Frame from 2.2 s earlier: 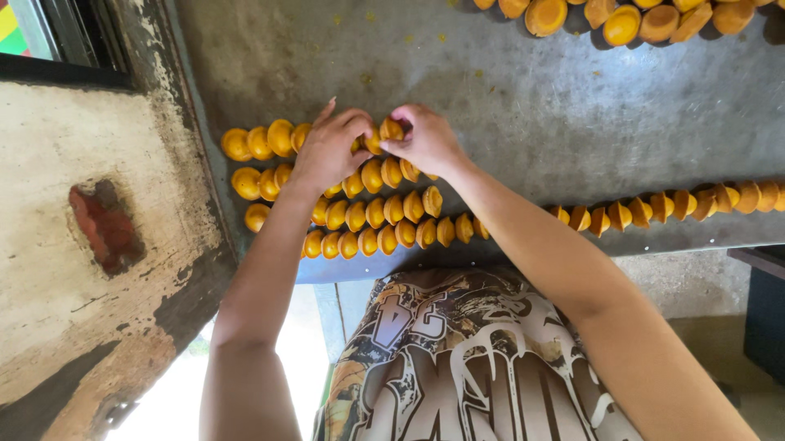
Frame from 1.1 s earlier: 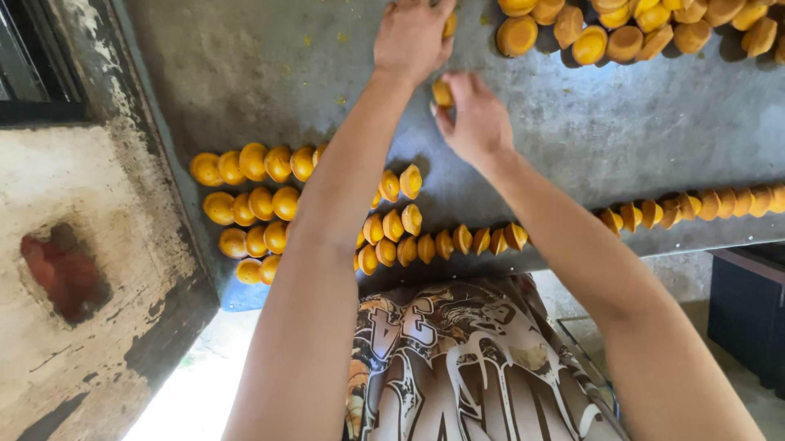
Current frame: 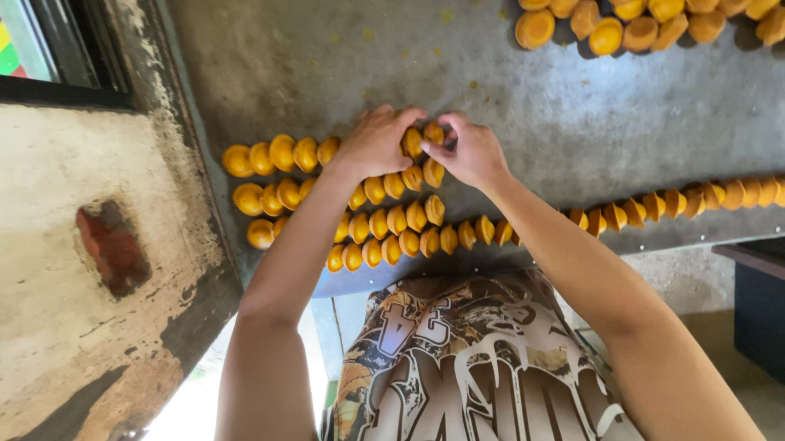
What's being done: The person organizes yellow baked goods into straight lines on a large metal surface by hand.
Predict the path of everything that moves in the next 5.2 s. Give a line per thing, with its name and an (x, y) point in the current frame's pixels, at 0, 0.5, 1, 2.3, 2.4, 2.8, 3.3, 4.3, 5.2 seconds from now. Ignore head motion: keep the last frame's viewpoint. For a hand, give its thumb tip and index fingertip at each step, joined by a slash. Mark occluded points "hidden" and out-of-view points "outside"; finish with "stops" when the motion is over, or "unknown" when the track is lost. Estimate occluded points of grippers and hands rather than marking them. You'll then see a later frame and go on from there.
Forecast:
yellow round pastry: (433, 134) (438, 150) stops
yellow round pastry: hidden hidden hidden (258, 102) (258, 102) (271, 98) (226, 124) hidden hidden
yellow round pastry: hidden hidden hidden (294, 102) (294, 102) (294, 102) (245, 114) (277, 122) hidden
yellow round pastry: hidden hidden hidden (357, 100) (360, 98) (354, 94) (285, 112) (304, 111) hidden
left hand: (408, 165)/(423, 115) outside outside (250, 136)/(223, 101) (243, 130)/(222, 100) (276, 124)/(269, 71) (251, 137)/(228, 106) (287, 143)/(277, 101) (344, 66)/(346, 23)
right hand: (424, 146)/(442, 124) outside outside (359, 130)/(352, 80) (361, 123)/(351, 75) (356, 117)/(349, 70) (283, 138)/(277, 95) (298, 134)/(313, 101) (349, 61)/(347, 24)

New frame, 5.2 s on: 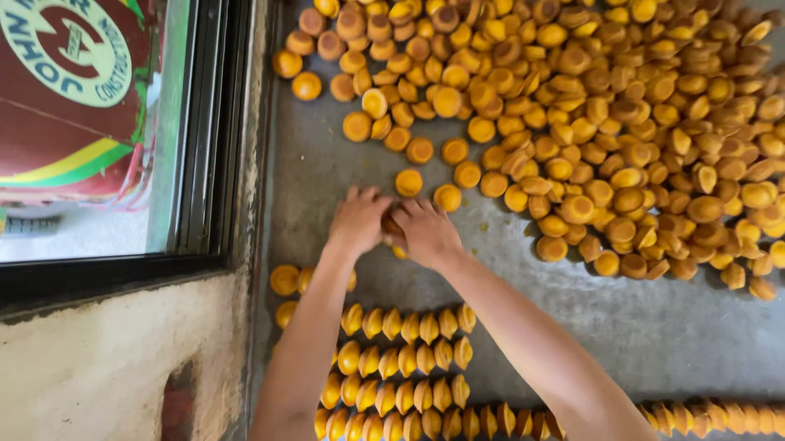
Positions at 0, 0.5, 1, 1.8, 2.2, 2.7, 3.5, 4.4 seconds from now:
yellow round pastry: hidden (343, 234) (327, 241) (353, 255) hidden hidden hidden (374, 249)
yellow round pastry: hidden (442, 238) (412, 248) (375, 256) hidden hidden hidden (391, 250)
yellow round pastry: hidden (412, 237) (412, 237) (412, 237) (409, 231) (382, 225) (386, 260) hidden
yellow round pastry: hidden (420, 255) (420, 255) (420, 255) (415, 249) (413, 240) (405, 258) hidden
yellow round pastry: (448, 197) (448, 197) (448, 197) (448, 197) (448, 197) (448, 197) (448, 197) (426, 258)
left hand: (381, 234)/(388, 203) (351, 256)/(336, 224) (320, 279)/(299, 261) (339, 292)/(340, 259) (382, 268)/(399, 228) (380, 256)/(375, 222) (384, 283)/(388, 243) (423, 279)/(427, 249)
right hand: (387, 237)/(390, 209) (444, 254)/(448, 236) (386, 281)/(399, 259) (351, 283)/(369, 267) (402, 259)/(426, 241) (407, 269)/(420, 245) (401, 278)/(424, 255) (444, 261)/(462, 255)

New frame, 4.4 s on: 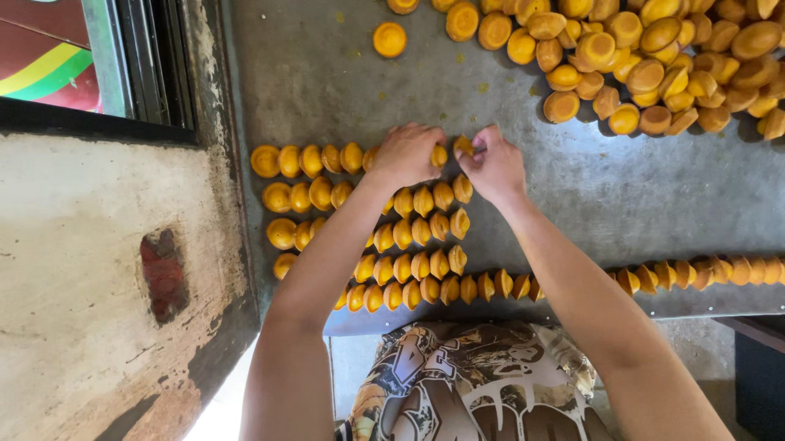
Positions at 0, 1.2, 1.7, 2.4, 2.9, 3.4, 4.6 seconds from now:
yellow round pastry: (464, 147) (449, 194) stops
yellow round pastry: (438, 156) (429, 198) stops
left hand: (437, 173)/(440, 141) (458, 268)/(436, 243) (566, 347)/(554, 321) (483, 393)/(450, 365) outside/(306, 429) (347, 403)/(318, 381) (277, 7)/outside
right hand: (459, 153)/(479, 145) (580, 238)/(597, 220) (625, 343)/(637, 336) (602, 325)/(619, 301) (482, 363)/(483, 343) (480, 352)/(482, 332) (353, 56)/(355, 15)

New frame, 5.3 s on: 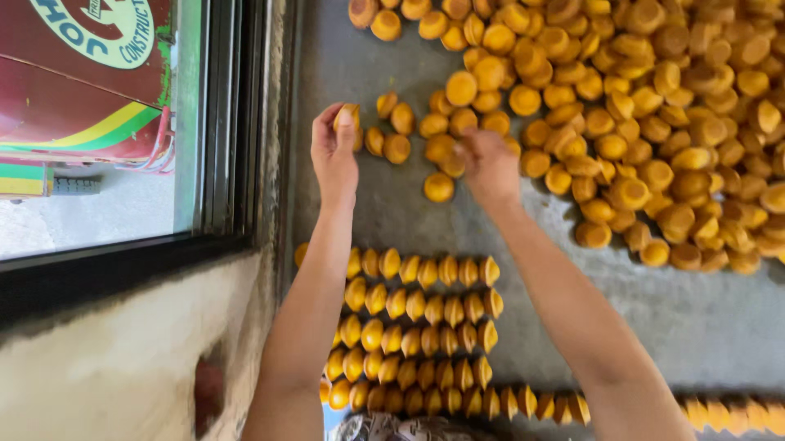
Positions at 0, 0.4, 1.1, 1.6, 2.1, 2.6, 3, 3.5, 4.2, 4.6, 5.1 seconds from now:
yellow round pastry: (347, 119) (426, 259) (531, 431) (526, 423) (531, 421) (523, 411) stops
yellow round pastry: (455, 163) (582, 320) (585, 409) (552, 425) (550, 422) (542, 409) stops
yellow round pastry: (438, 187) (438, 187) (438, 187) (438, 187) (438, 187) (438, 187) (462, 203) (548, 380) (519, 384) stops
yellow round pastry: hidden (599, 238) (599, 238) (599, 238) (599, 238) (599, 238) (644, 291) (587, 386) (546, 405) stops
yellow round pastry: hidden (366, 148) (366, 148) (366, 148) (366, 148) (366, 148) (366, 148) (366, 148) (366, 148) (344, 150) (337, 189)
left hand: (345, 115)/(345, 105) (410, 236)/(426, 232) outside/(530, 403) (513, 435)/(548, 393) (521, 428)/(548, 393) (498, 269)/(491, 237) (483, 231)/(470, 205) (566, 415)/(570, 384) (470, 318)/(475, 278) (341, 177)/(350, 127) (357, 212)/(330, 173)
right hand: (459, 148)/(466, 131) (556, 316)/(585, 296) (571, 405)/(588, 384) (539, 424)/(550, 401) (534, 422)/(548, 402) (611, 281)/(634, 283) (641, 298)/(667, 310) (589, 408)/(612, 392) (588, 379)/(604, 357) (482, 195)/(472, 153) (540, 273)/(561, 257)

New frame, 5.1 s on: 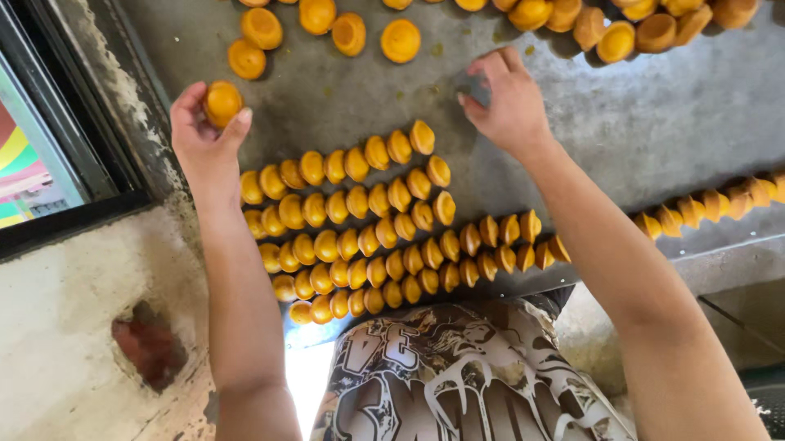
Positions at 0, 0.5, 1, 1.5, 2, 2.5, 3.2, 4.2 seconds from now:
yellow round pastry: (222, 103) (441, 168) (597, 217) (588, 226) hidden hidden hidden hidden
yellow round pastry: (400, 40) (471, 53) (627, 186) (597, 215) hidden hidden hidden hidden
yellow round pastry: (247, 59) (247, 59) (247, 59) (247, 59) (247, 59) (329, 114) (593, 192) hidden
yellow round pastry: (348, 33) (348, 33) (348, 33) (348, 33) (348, 33) (561, 134) (614, 180) hidden
left hand: (253, 118)/(206, 90) (444, 186)/(415, 134) (587, 228)/(583, 200) (580, 240)/(586, 195) (291, 81)/(233, 45) (342, 124)/(312, 106) (595, 208)/(585, 178) (549, 38)/(569, 19)
right hand: (464, 101)/(476, 73) (459, 70)/(475, 40) (618, 195)/(634, 177) (591, 222)/(603, 204) (409, 85)/(430, 45) (554, 140)/(584, 124) (619, 191)/(624, 171) (563, 77)/(571, 46)

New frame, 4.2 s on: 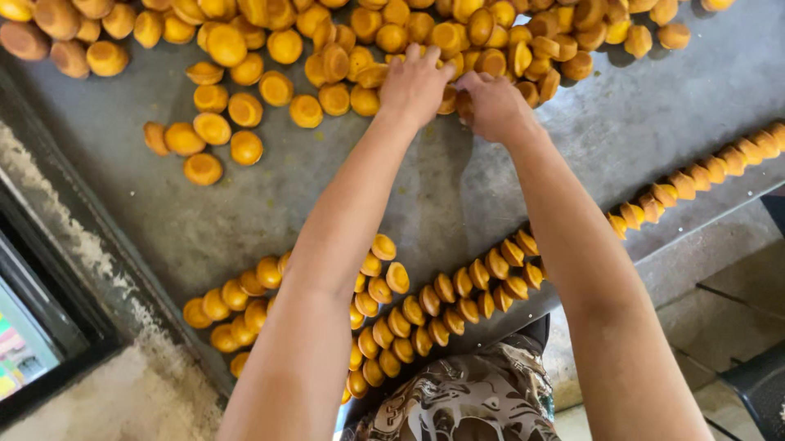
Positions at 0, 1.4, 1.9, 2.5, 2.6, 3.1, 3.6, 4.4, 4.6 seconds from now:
yellow round pastry: (445, 100) (419, 256) (414, 257) (414, 257) (414, 257) hidden hidden hidden hidden
yellow round pastry: (465, 105) (434, 244) (430, 249) (430, 249) (430, 249) hidden hidden hidden hidden
yellow round pastry: hidden hidden (327, 83) (335, 85) (367, 134) (449, 244) stops
yellow round pastry: hidden hidden hidden (487, 186) (490, 193) (482, 224) (467, 238) stops
yellow round pastry: hidden hidden hidden hidden hidden hidden hidden (478, 193) (482, 228)
yellow round pastry: hidden (507, 99) (507, 99) (507, 99) (507, 99) (507, 99) (507, 99) (522, 166) (503, 195)
left hand: (438, 84)/(451, 64) (425, 279)/(419, 239) (372, 133)/(353, 81) (337, 97)/(320, 80) (371, 147)/(357, 122) (455, 246)/(456, 206) (435, 233)/(433, 185) (465, 198)/(472, 177) (474, 236)/(485, 215)
right hand: (463, 115)/(461, 86) (428, 258)/(432, 234) (426, 117)/(444, 112) (494, 179)/(506, 160) (497, 187)/(508, 170) (476, 221)/(476, 198) (477, 191)/(485, 169) (512, 171)/(523, 156) (495, 201)/(498, 185)

